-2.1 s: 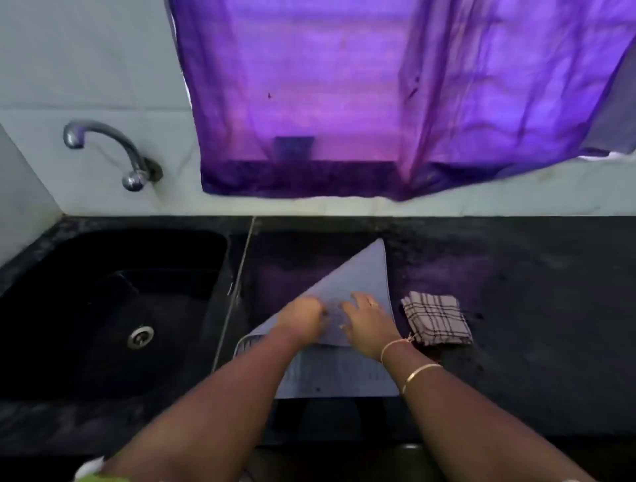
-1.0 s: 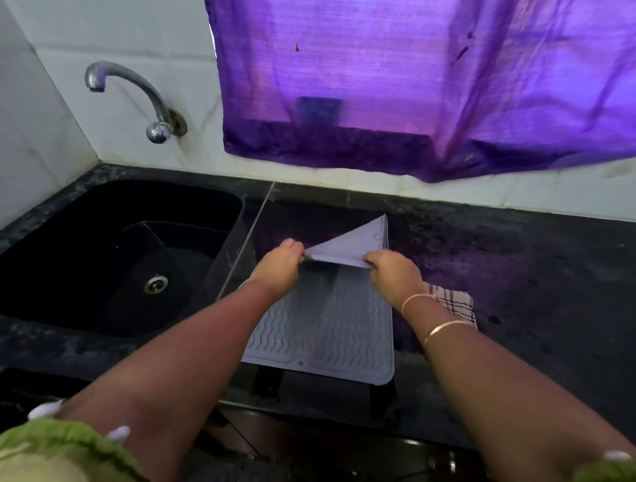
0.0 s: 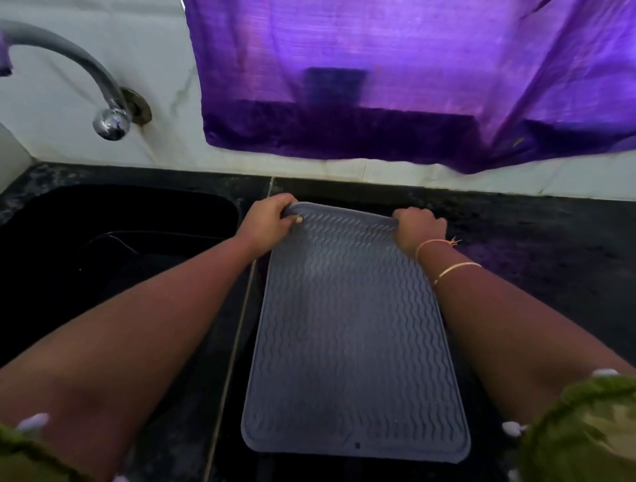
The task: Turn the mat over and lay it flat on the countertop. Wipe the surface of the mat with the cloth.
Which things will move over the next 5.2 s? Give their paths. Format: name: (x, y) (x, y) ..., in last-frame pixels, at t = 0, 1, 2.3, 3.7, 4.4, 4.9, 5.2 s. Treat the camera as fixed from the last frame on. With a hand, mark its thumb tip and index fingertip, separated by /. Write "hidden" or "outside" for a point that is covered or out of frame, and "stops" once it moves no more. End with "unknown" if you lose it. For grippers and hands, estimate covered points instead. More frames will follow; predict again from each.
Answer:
checkered cloth: (312, 254) (499, 357) (356, 291) (356, 152) (333, 230) (350, 225) (335, 228)
left hand: (298, 216)/(297, 216) (377, 310)/(374, 298) (304, 236)/(360, 244) (264, 245)/(268, 238) (279, 271)/(277, 222) (278, 273)/(281, 217) (277, 269)/(282, 224)
right hand: (401, 229)/(395, 221) (477, 319)/(498, 317) (343, 274)/(346, 215) (358, 159)/(354, 140) (297, 239)/(291, 219) (331, 220)/(330, 210) (303, 230)/(294, 212)

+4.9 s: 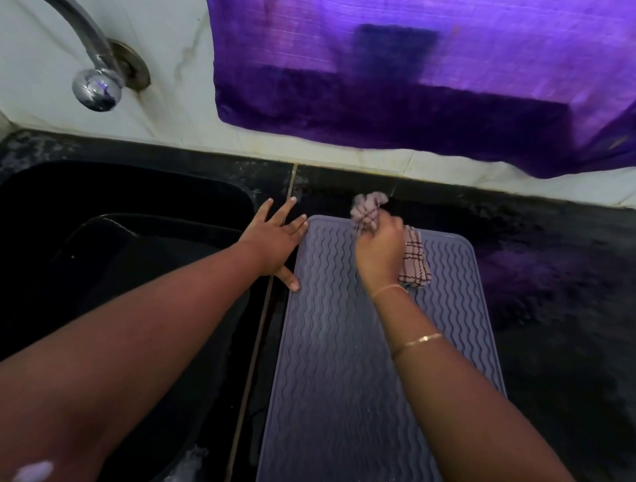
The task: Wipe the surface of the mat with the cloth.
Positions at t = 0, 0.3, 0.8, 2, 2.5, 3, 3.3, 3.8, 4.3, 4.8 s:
checkered cloth: (396, 241) (376, 243) (382, 244) (351, 291) (362, 246) (342, 308) (338, 339) (341, 327) (332, 384) (337, 368)
left hand: (300, 289)/(306, 217) (299, 284)/(306, 226) (302, 293)/(302, 231) (276, 237)/(309, 215) (272, 238)/(300, 221) (277, 238)/(312, 214) (280, 243)/(314, 217) (269, 282)/(300, 257) (269, 280)/(302, 252) (255, 349)/(282, 307)
right hand: (369, 229)/(367, 215) (332, 238)/(322, 213) (331, 242)/(333, 221) (335, 328)/(301, 301) (331, 256)/(319, 224) (321, 336)/(284, 314) (325, 370)/(285, 353) (308, 349)/(280, 312) (307, 436)/(268, 406) (299, 408)/(281, 377)

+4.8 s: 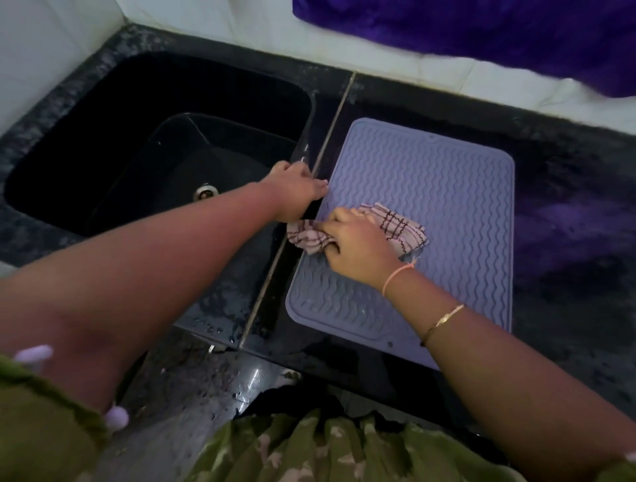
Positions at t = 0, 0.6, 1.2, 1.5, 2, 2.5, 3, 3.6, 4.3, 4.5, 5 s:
checkered cloth: (363, 227) (348, 267) (357, 246) (375, 182) (361, 229) (326, 245) (353, 250) (357, 248) (359, 233) (332, 258) (414, 160)
left hand: (298, 206)/(324, 182) (327, 217)/(333, 178) (314, 234)/(325, 219) (306, 252)/(322, 218) (307, 255)/(325, 211) (307, 255)/(322, 223) (308, 257)/(324, 223) (308, 258)/(325, 222) (306, 257)/(324, 218) (306, 258)/(323, 212) (327, 223)/(330, 191)
right hand: (327, 247)/(316, 228) (335, 302)/(303, 290) (365, 267)/(332, 250) (391, 159)/(385, 138) (330, 217)/(371, 191) (312, 296)/(307, 277) (353, 272)/(348, 260) (356, 266)/(355, 254) (352, 267)/(353, 249) (319, 310)/(318, 299) (424, 151)/(408, 143)

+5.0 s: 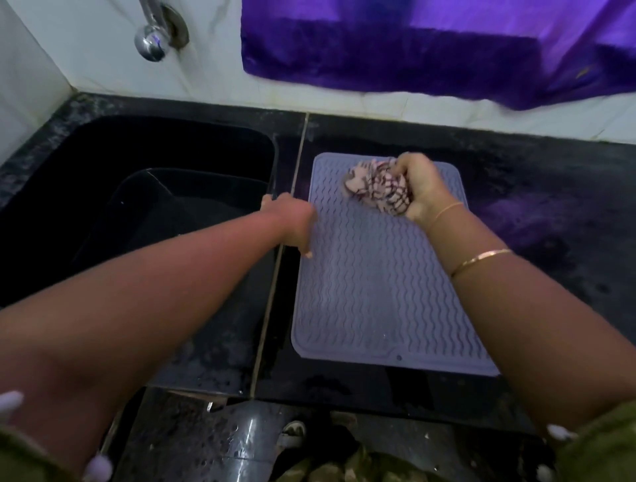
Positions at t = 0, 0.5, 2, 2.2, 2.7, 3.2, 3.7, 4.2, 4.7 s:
checkered cloth: (380, 186) (348, 195) (338, 252) (352, 258) (357, 254) (359, 220) (378, 293) (356, 322) (347, 317)
left hand: (313, 255)/(308, 224) (315, 256)/(322, 189) (319, 253)/(323, 179) (319, 253)/(322, 179) (321, 253)/(322, 178) (319, 252)/(322, 179) (321, 253)/(322, 193) (280, 241)/(314, 222) (309, 261)/(314, 222)
right hand: (388, 178)/(372, 172) (325, 181)/(350, 159) (325, 238)/(319, 221) (335, 233)/(329, 223) (339, 236)/(336, 207) (345, 185)/(346, 168) (345, 245)/(339, 251) (335, 306)/(313, 282) (326, 301)/(300, 283)

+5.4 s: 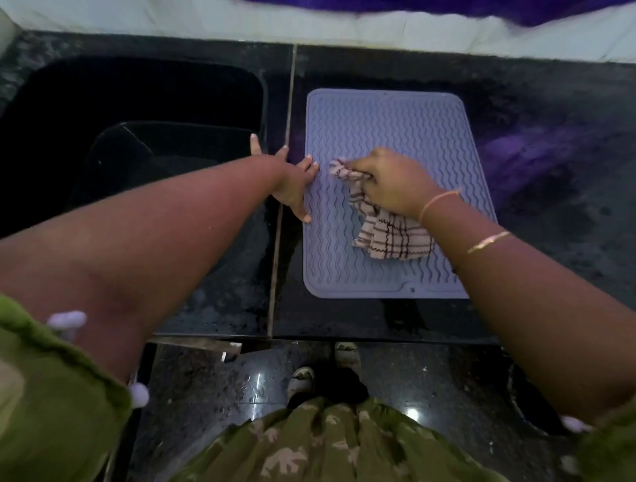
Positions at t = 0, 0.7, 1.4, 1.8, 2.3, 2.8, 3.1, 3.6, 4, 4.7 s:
checkered cloth: (386, 221) (411, 225) (368, 151) (377, 134) (379, 175) (383, 167) (383, 185) (388, 188) (389, 197) (401, 233)
left hand: (311, 221)/(313, 161) (310, 222)/(313, 159) (326, 145)/(336, 108) (321, 185)/(333, 109) (318, 163)/(335, 104) (322, 145)/(336, 105) (323, 143)/(337, 105) (315, 156)/(337, 109) (324, 148)/(340, 118) (337, 221)/(345, 151)
right hand: (358, 181)/(342, 169) (385, 190)/(383, 191) (351, 102)/(361, 90) (379, 100)/(379, 81) (368, 161)/(356, 141) (367, 157)/(359, 130) (376, 154)/(359, 138) (368, 192)/(368, 163) (385, 170)/(380, 153) (388, 264)/(383, 234)

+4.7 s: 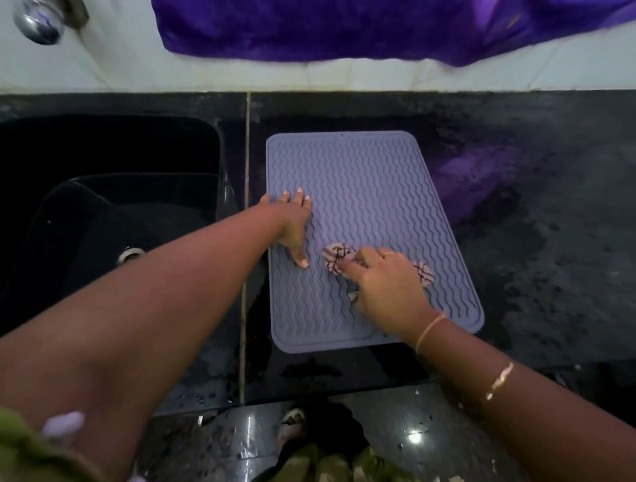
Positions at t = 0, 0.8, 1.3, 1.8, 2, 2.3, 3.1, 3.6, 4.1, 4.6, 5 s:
checkered cloth: (370, 270) (374, 304) (381, 283) (408, 275) (413, 242) (392, 158) (343, 184) (356, 239) (350, 222) (386, 306) (381, 279)
left hand: (305, 264)/(307, 192) (308, 286)/(311, 216) (307, 289)/(314, 224) (308, 289)/(312, 215) (311, 290)/(309, 226) (307, 221)/(302, 191) (315, 213)/(310, 149) (316, 212)/(308, 145) (324, 274)/(316, 195) stops
right hand: (360, 303)/(351, 273) (374, 327)/(355, 324) (343, 296)/(340, 290) (375, 274)/(372, 270) (417, 203)/(402, 199) (414, 125)/(415, 115) (325, 163)/(336, 138) (368, 242)/(353, 239) (340, 234)/(345, 201) (393, 308)/(367, 303) (355, 305)/(342, 288)

